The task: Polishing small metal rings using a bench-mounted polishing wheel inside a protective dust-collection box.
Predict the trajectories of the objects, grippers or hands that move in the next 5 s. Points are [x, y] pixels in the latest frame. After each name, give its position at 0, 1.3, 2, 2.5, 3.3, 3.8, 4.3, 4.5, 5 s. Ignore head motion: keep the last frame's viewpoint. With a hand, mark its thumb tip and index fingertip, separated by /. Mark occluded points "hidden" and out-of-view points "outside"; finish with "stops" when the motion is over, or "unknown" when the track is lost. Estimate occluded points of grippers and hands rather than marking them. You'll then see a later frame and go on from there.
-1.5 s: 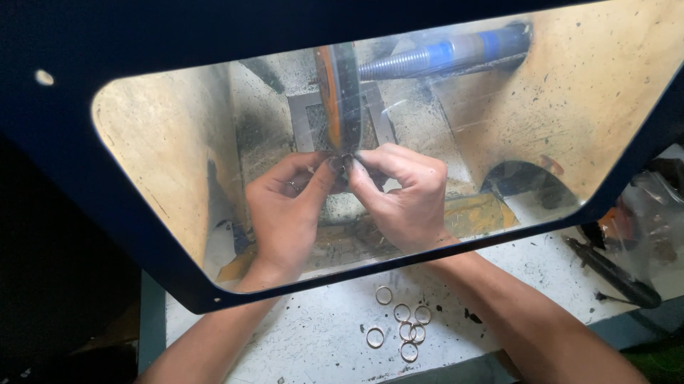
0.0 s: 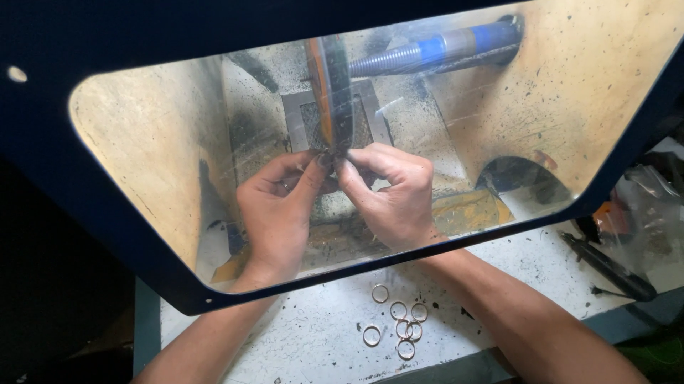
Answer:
small metal ring: [331, 161] [332, 162] [334, 163] [333, 160] [332, 157] [334, 170] [335, 176] [335, 177] [333, 157]
left hand: [325, 158]/[323, 156] [329, 167]/[319, 154] [328, 167]/[321, 157] [325, 156]/[322, 147] [327, 155]/[322, 147] [331, 176]/[321, 170] [328, 179]/[309, 163] [330, 182]/[307, 161] [328, 163]/[297, 133]
right hand: [336, 157]/[330, 155] [334, 163]/[327, 162] [336, 166]/[329, 163] [341, 153]/[331, 154] [340, 153]/[330, 154] [336, 170]/[329, 166] [339, 175]/[336, 171] [339, 174]/[337, 174] [339, 155]/[325, 155]

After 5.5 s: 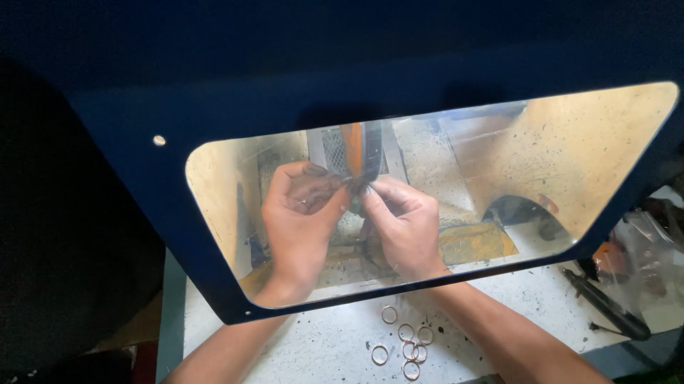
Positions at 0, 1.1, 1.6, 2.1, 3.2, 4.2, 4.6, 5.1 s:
small metal ring: [357, 187] [354, 185] [357, 189] [359, 204] [355, 186] stops
left hand: [353, 188]/[320, 169] [352, 187]/[320, 179] [352, 196]/[324, 183] [354, 204]/[335, 199] [351, 188]/[324, 177] [351, 189]/[325, 181] stops
right hand: [363, 187]/[352, 183] [356, 188]/[347, 187] [358, 189]/[350, 185] [364, 201]/[356, 198] [358, 185]/[352, 182] stops

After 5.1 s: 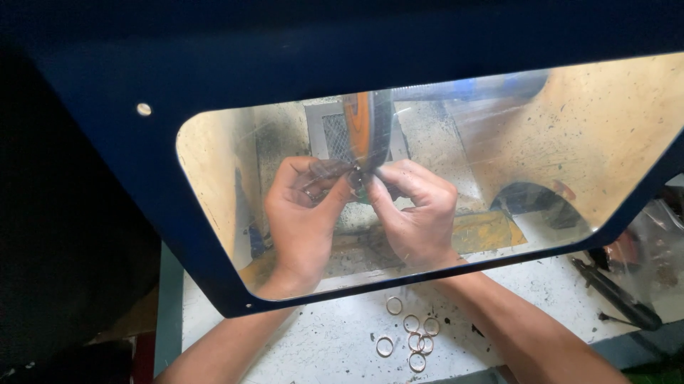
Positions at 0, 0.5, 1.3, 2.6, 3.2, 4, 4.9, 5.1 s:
small metal ring: [360, 173] [361, 173] [362, 174] [371, 197] [373, 195] [365, 177] [357, 175] [342, 168]
left hand: [355, 175]/[330, 168] [356, 178]/[334, 170] [358, 174]/[335, 170] [363, 199]/[352, 186] [364, 204]/[359, 190] [367, 176]/[377, 167] [348, 165]/[354, 161] [333, 169]/[337, 157]
right hand: [361, 171]/[357, 166] [366, 172]/[358, 167] [371, 171]/[363, 166] [369, 195]/[366, 191] [378, 203]/[368, 188] [368, 175]/[363, 184] [361, 173]/[364, 186] [372, 177]/[374, 176]

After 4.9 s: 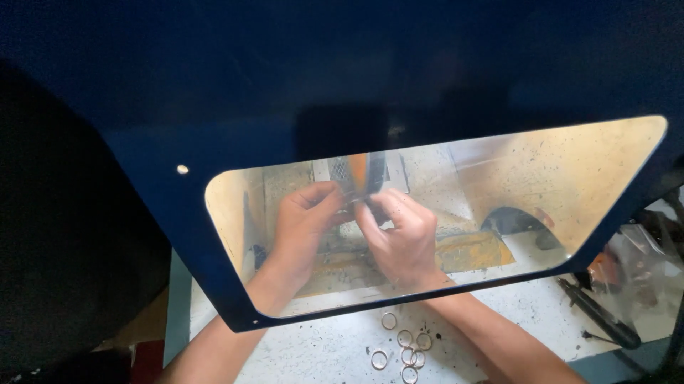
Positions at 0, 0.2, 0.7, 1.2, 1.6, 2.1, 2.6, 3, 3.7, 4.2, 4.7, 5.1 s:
small metal ring: [355, 199] [342, 193] [344, 195] [345, 199] [344, 198] [349, 208] [360, 198] [358, 198] [354, 193] [352, 193] [359, 200] [357, 197]
left hand: [347, 191]/[352, 186] [333, 194]/[337, 182] [340, 206]/[335, 200] [342, 212]/[340, 204] [338, 211]/[336, 203] [342, 214]/[340, 205] [356, 209]/[353, 198] [355, 204]/[352, 191] [350, 200]/[347, 188] [347, 202]/[346, 189] [350, 206]/[344, 191] [353, 200]/[338, 183]
right hand: [359, 198]/[361, 210] [369, 200]/[371, 199] [369, 223]/[361, 202] [361, 209]/[388, 165] [372, 211]/[401, 164] [370, 229]/[368, 205] [363, 204]/[361, 200] [365, 195]/[359, 199] [353, 196]/[351, 194] [352, 193]/[348, 192] [357, 202]/[357, 195] [360, 194]/[355, 188]

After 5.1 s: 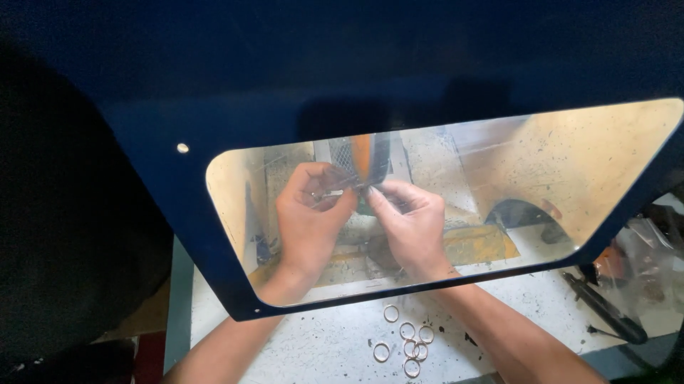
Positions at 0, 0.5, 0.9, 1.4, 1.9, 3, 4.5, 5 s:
left hand: [355, 190]/[340, 173] [352, 190]/[339, 174] [351, 191]/[338, 175] [348, 188]/[335, 177] [350, 191]/[335, 179] [352, 198]/[346, 182] [353, 180]/[358, 173] [350, 180]/[355, 173]
right hand: [363, 184]/[357, 178] [359, 182]/[355, 178] [360, 186]/[355, 180] [359, 188]/[354, 183] [354, 190]/[350, 185] [357, 197]/[354, 190] [362, 185]/[359, 187] [355, 182]/[356, 190]

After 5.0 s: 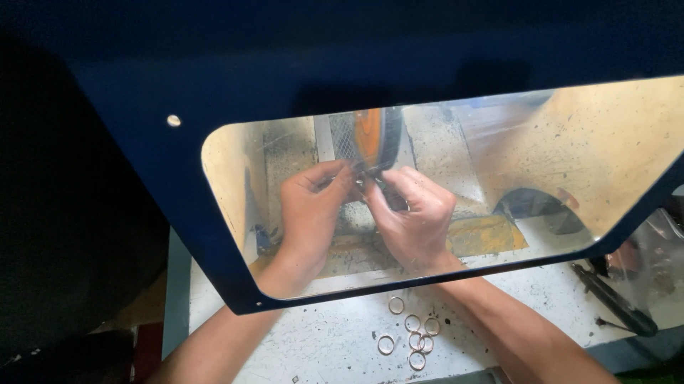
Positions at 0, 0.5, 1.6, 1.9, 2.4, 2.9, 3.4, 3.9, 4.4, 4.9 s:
left hand: [356, 167]/[361, 160] [359, 184]/[357, 171] [359, 173]/[339, 154] [358, 173]/[336, 153] [359, 173]/[337, 152] [360, 180]/[341, 157] [366, 175]/[350, 151] stops
right hand: [362, 169]/[363, 178] [367, 185]/[366, 181] [366, 169]/[358, 173] [364, 169]/[358, 175] [364, 171]/[358, 176] [371, 183]/[369, 180] [366, 183]/[368, 172] [369, 180]/[369, 170] [368, 184]/[366, 171] [373, 179]/[367, 171]

